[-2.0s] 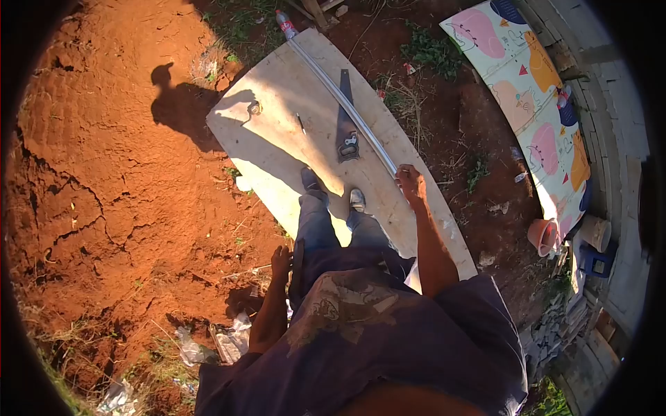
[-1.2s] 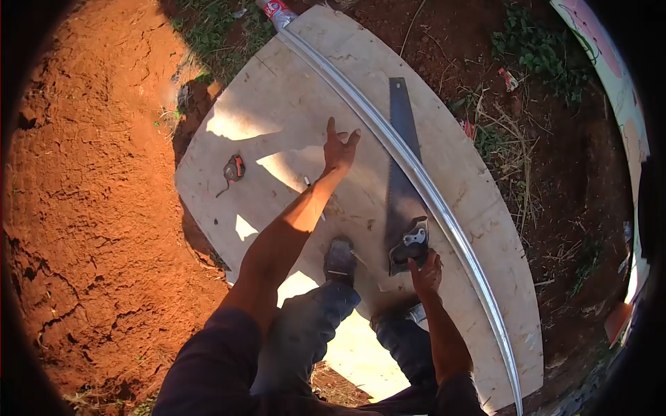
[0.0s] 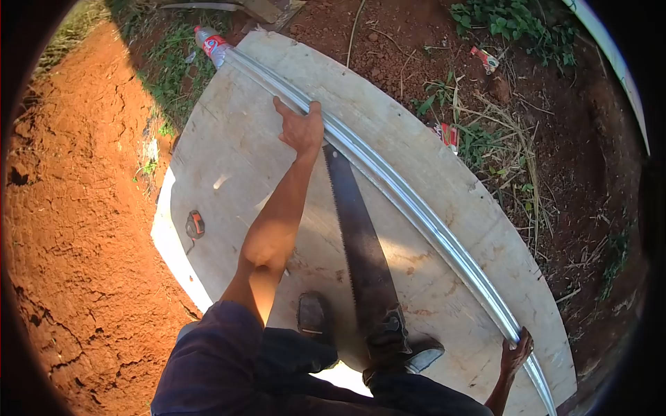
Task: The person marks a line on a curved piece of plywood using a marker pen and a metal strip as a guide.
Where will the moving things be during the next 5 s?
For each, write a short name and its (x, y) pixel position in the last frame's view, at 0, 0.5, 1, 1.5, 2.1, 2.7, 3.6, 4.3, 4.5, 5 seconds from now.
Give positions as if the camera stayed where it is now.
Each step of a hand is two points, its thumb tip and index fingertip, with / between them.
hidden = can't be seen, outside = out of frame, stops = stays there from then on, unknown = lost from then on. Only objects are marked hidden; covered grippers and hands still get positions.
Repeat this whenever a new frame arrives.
long silver metal strip: (427, 222) (487, 298) (489, 296) (493, 292) (495, 294) (496, 292) (426, 206) (426, 211) (426, 211) (494, 288)
left hand: (314, 107)/(273, 102) (309, 93)/(267, 97) (317, 95)/(271, 98) (313, 92)/(269, 102) (316, 94)/(269, 103) (316, 92)/(272, 99) (318, 99)/(277, 96) (315, 96)/(274, 97) stops
right hand: (508, 340)/(525, 328) (507, 341)/(525, 330) (510, 339)/(529, 328) (514, 335)/(532, 323) (516, 334)/(533, 323) (515, 334)/(533, 321) (520, 330)/(536, 317) (519, 330)/(535, 315) stops

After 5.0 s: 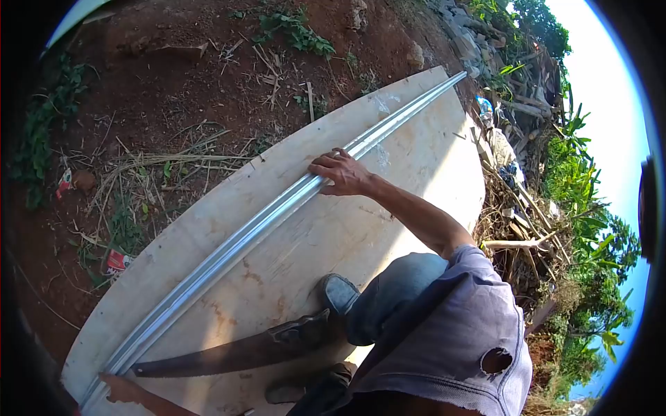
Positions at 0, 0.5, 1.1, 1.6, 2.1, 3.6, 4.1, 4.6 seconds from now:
long silver metal strip: (271, 215) (272, 212) (233, 248) (196, 283) stops
black marker pen with white cap: (246, 413) (246, 413) (246, 413) (246, 413) (234, 414) (291, 115) hidden hidden
left hand: (99, 369)/(115, 402) (98, 369)/(114, 401) (98, 373)/(110, 399) (141, 408)/outside (232, 415)/outside (143, 279)/(117, 281) (149, 284)/(123, 276) (145, 288)/(122, 273)
right hand: (323, 191)/(309, 170) (322, 190)/(310, 166) (327, 201)/(323, 184) (342, 177)/(340, 164) (319, 173)/(315, 158) (243, 134)/(238, 143) unknown

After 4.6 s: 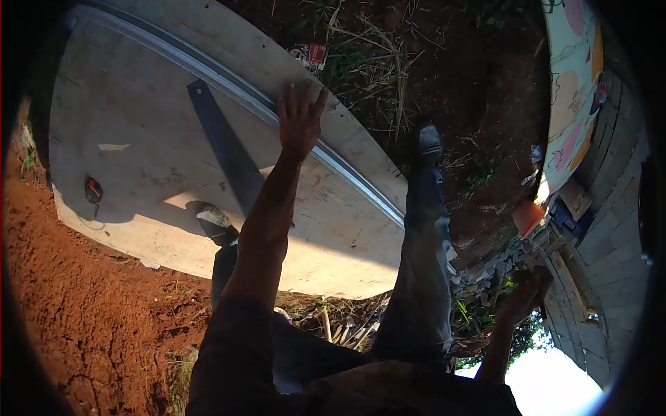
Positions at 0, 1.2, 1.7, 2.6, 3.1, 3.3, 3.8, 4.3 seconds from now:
black marker pen with white cap: hidden (486, 93) (542, 159) outside hidden hidden outside (170, 33)
left hand: (312, 112)/(325, 90) (322, 115)/(319, 92) (194, 63)/(169, 62) (189, 56)/(159, 58) (189, 56)/(160, 57) (188, 56)/(161, 57) (192, 56)/(162, 56) (186, 56)/(162, 56)
right hand: (535, 276)/(531, 269) (515, 81)/(500, 82) (558, 118)/(544, 135) outside unknown

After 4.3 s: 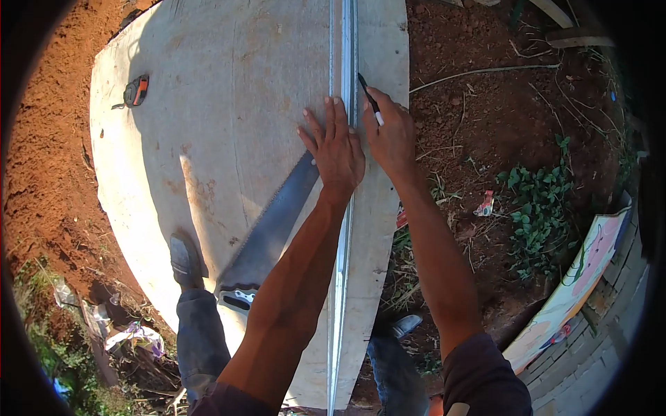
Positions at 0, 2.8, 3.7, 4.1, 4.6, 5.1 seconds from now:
black marker pen with white cap: (370, 99) (431, 397) (495, 414) outside outside outside
left hand: (350, 129)/(335, 100) (339, 137)/(317, 107) outside outside outside outside
right hand: (369, 106)/(372, 90) (433, 403)/(435, 395) (500, 411)/(499, 405) outside/(512, 412) outside outside

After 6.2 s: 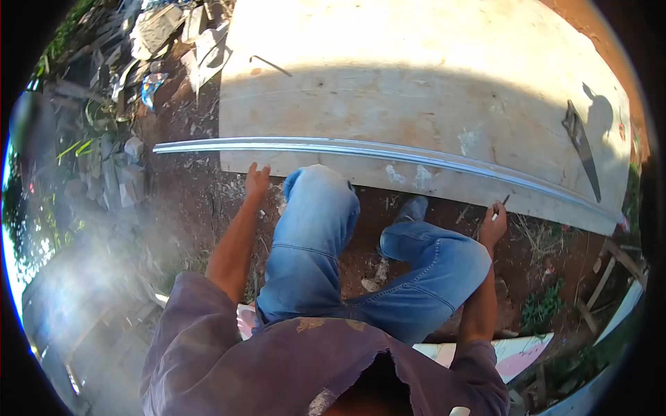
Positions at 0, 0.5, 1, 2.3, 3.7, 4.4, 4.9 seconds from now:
long silver metal strip: (442, 160) (407, 144) (409, 139) (408, 150) (433, 158) (390, 150) (325, 148)
black marker pen with white cap: (501, 207) (484, 167) (483, 167) (483, 165) (486, 165) (483, 166) (469, 97)
left hand: (268, 166)/(254, 165) (296, 134)/(266, 142) (296, 137)/(268, 140) (296, 139)/(269, 142) (292, 134)/(266, 140) (306, 142)/(281, 129) (308, 146)/(285, 129)
right hand: (492, 207)/(498, 202) (473, 172)/(482, 163) (474, 174)/(481, 166) (471, 173)/(478, 166) (470, 175)/(478, 170) (472, 174)/(480, 167) (462, 105)/(464, 96)

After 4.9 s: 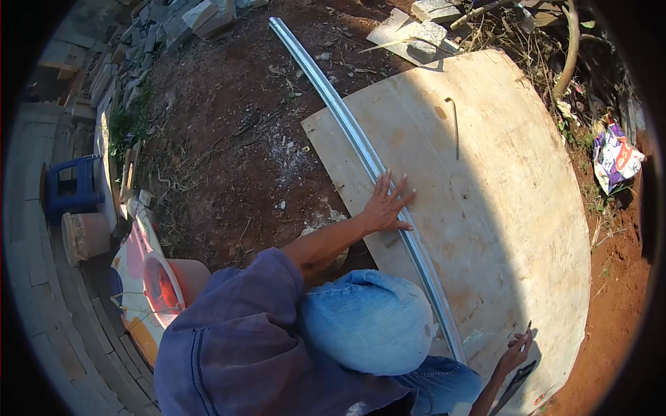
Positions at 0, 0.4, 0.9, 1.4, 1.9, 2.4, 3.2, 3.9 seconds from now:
black marker pen with white cap: (527, 334) (376, 144) (328, 117) (326, 118) (340, 138) (441, 250) (346, 153) (365, 173)
left hand: (411, 229)/(413, 192) (410, 228)/(410, 190) (407, 204)/(407, 180) (408, 204)/(409, 178) (406, 211)/(412, 186) (399, 208)/(414, 186) (416, 201)/(422, 172) (418, 200)/(422, 172)
right hand: (520, 334)/(523, 328) (380, 150)/(380, 141) (327, 119)/(328, 110) (325, 118)/(327, 111) (339, 143)/(343, 144) (444, 257)/(445, 251) (347, 162)/(348, 150) (361, 191)/(366, 179)

